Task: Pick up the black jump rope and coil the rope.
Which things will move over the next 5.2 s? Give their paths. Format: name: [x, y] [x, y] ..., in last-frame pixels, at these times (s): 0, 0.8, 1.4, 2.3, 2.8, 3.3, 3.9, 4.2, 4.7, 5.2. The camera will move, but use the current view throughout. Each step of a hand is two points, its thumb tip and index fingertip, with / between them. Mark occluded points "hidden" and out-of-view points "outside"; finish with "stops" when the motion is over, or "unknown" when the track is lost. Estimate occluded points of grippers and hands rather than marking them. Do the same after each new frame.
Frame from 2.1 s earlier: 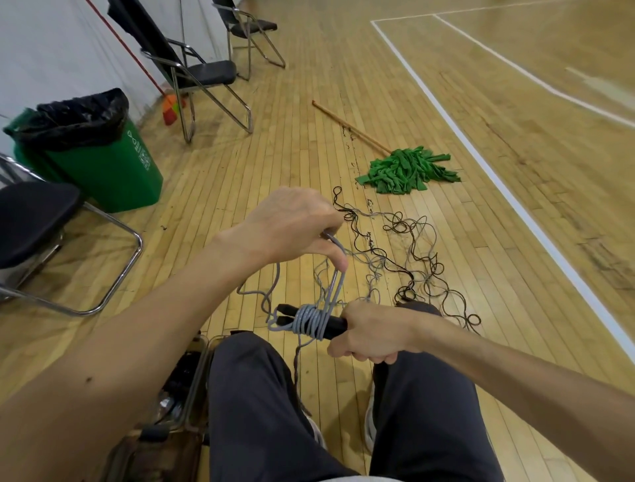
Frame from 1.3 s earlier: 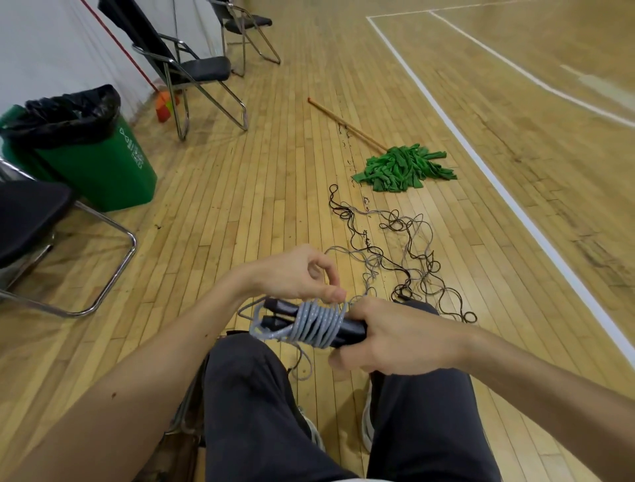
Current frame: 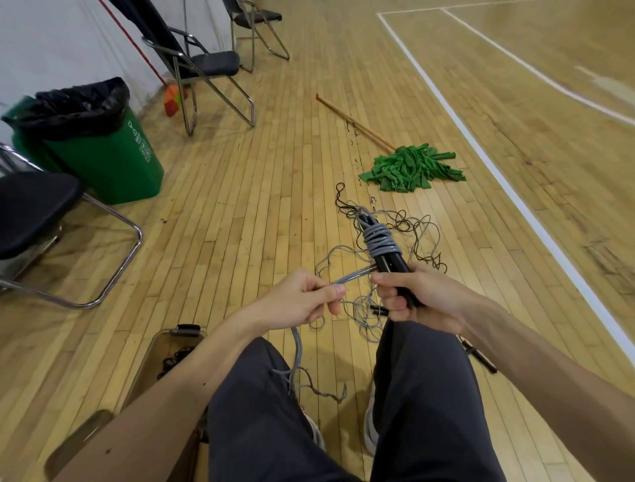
black-handled jump rope with gray cord: [384, 251] [383, 254] [351, 304] [323, 324] [332, 261] [353, 228] [366, 209] [363, 203] [370, 223] [326, 271]
left hand: [345, 284]/[338, 314] [328, 281]/[319, 281] [347, 275]/[337, 266] [351, 273]/[344, 274] [325, 266]/[320, 275] [343, 237]/[337, 272] [347, 259]/[345, 277] [343, 262]/[339, 271] [336, 229]/[320, 227] [361, 207]/[336, 185]
right hand: [370, 282]/[381, 278] [375, 276]/[379, 279] [351, 327]/[365, 330] [332, 362]/[355, 355] [342, 316]/[338, 309] [349, 262]/[355, 264] [366, 243]/[369, 248] [364, 236]/[365, 237] [373, 252]/[377, 253] [339, 296]/[347, 297]

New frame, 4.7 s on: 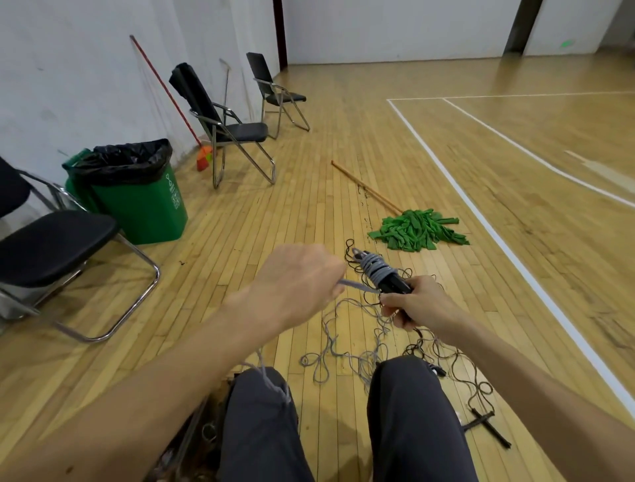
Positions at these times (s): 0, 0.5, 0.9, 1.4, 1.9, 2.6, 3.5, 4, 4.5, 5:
black-handled jump rope with gray cord: [381, 273] [343, 311] [330, 333] [337, 315] [348, 274] [365, 288] [369, 318] [342, 372] [338, 401] [350, 297]
left hand: [354, 274]/[340, 272] [375, 258]/[356, 240] [352, 275]/[315, 235] [362, 280]/[320, 277] [349, 292]/[325, 333] [349, 313]/[333, 348] [360, 297]/[339, 285] [364, 303]/[339, 273] [348, 332]/[310, 291] [355, 321]/[321, 341]
right hand: [383, 299]/[386, 301] [352, 335]/[359, 337] [350, 354]/[355, 352] [351, 339]/[351, 336] [352, 305]/[357, 304] [366, 314]/[375, 314] [373, 344]/[381, 343] [366, 401]/[378, 396] [367, 419]/[377, 411] [357, 335]/[365, 336]

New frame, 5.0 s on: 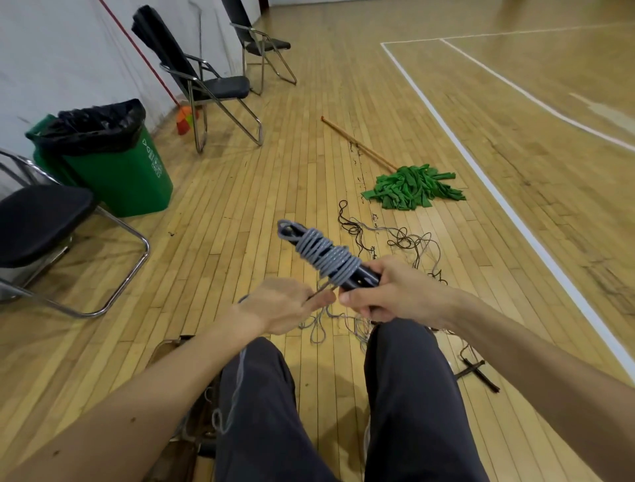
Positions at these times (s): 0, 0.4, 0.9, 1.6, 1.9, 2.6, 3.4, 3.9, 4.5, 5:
black-handled jump rope with gray cord: [335, 262] [360, 255] [360, 261] [333, 346] [327, 354] [340, 267] [362, 255] [359, 291] [345, 358] [344, 352]
left hand: [341, 288]/[307, 309] [345, 307]/[312, 315] [326, 285]/[322, 279] [345, 307]/[315, 258] [352, 310]/[322, 277] [352, 299]/[329, 321] [347, 312]/[334, 323] [353, 295]/[327, 291] [371, 327]/[348, 285] [380, 303]/[340, 313]
right hand: [342, 304]/[351, 303] [360, 287]/[367, 286] [362, 287]/[372, 286] [364, 364]/[376, 357] [353, 372]/[363, 363] [347, 314]/[355, 307] [364, 287]/[371, 284] [365, 317]/[375, 314] [375, 386]/[387, 376] [374, 387]/[390, 381]

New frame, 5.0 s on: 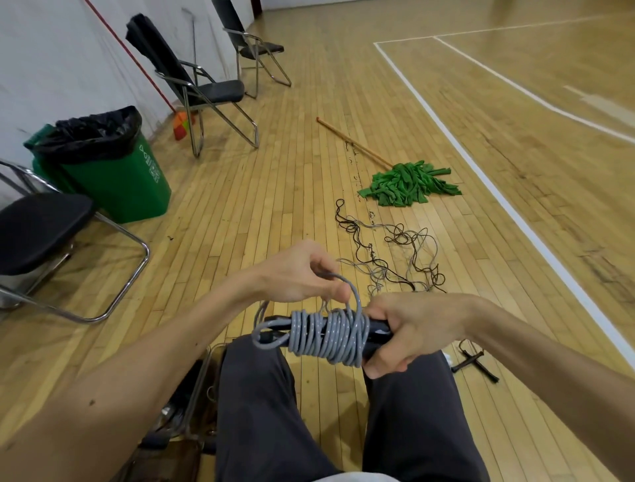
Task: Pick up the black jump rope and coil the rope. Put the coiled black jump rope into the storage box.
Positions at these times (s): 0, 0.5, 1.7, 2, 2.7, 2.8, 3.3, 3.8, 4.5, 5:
black-handled jump rope with gray cord: [332, 336] [343, 262] [356, 274] [353, 301] [335, 347] [335, 349] [321, 290] [296, 263] [134, 342] [204, 405]
left hand: [363, 287]/[329, 301] [340, 274]/[336, 290] [347, 300]/[331, 300] [351, 310]/[331, 287] [362, 317]/[339, 293] [363, 314]/[334, 294] [325, 272]/[331, 276] [287, 279]/[299, 275] [134, 344]/[145, 346] [211, 399]/[212, 415]
right hand: [361, 369]/[376, 362] [351, 311]/[366, 308] [360, 302]/[367, 300] [357, 326]/[366, 322] [371, 372]/[383, 359] [370, 373]/[382, 361] [339, 332]/[344, 324] [296, 298]/[304, 292] [142, 369]/[150, 361] [203, 397]/[208, 399]

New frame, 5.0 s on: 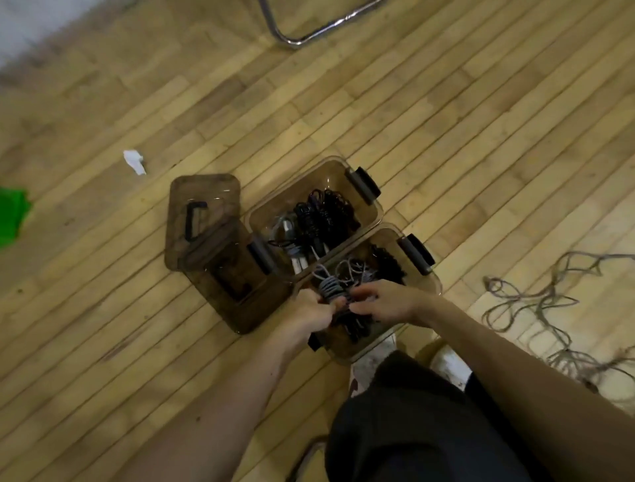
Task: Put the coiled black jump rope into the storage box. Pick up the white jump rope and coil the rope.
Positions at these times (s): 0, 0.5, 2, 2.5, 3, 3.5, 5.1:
white-handled jump rope with gray cord: hidden hidden [634, 466] [608, 455] outside hidden hidden
left hand: [347, 297]/[334, 309] [329, 304]/[328, 304] [616, 469]/[619, 433] [603, 452]/[601, 452] outside unknown
right hand: [347, 303]/[347, 298] [347, 321]/[346, 326] outside [621, 465]/[617, 462] outside unknown

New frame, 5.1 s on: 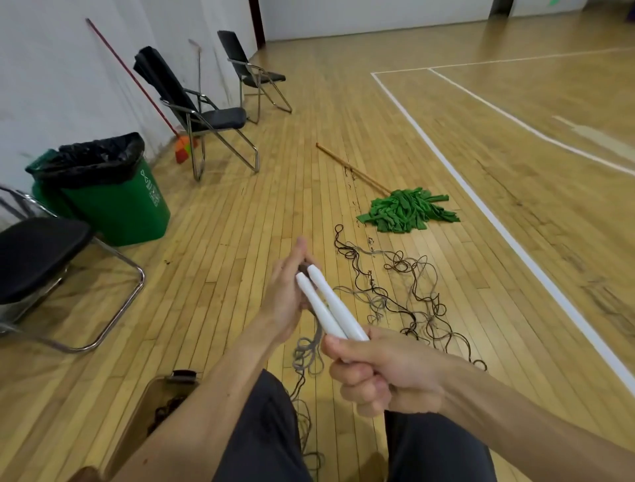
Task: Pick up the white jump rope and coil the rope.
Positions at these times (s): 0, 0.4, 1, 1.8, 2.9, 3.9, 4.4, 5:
white-handled jump rope with gray cord: [333, 310] [341, 279] [352, 319] [343, 354] [367, 271] [368, 325] [353, 372] [348, 390]
left hand: [309, 237]/[318, 277] [324, 293]/[319, 273] [322, 328]/[316, 317] [341, 365]/[329, 336] [350, 266]/[358, 288] [365, 310]/[351, 305] [363, 337]/[344, 310] [371, 344]/[366, 331]
right hand: [318, 339]/[343, 352] [328, 311]/[350, 318] [353, 346]/[362, 346] [351, 376]/[368, 373] [358, 293]/[357, 299] [364, 343]/[374, 350] [365, 392]/[379, 395] [361, 403]/[369, 403]

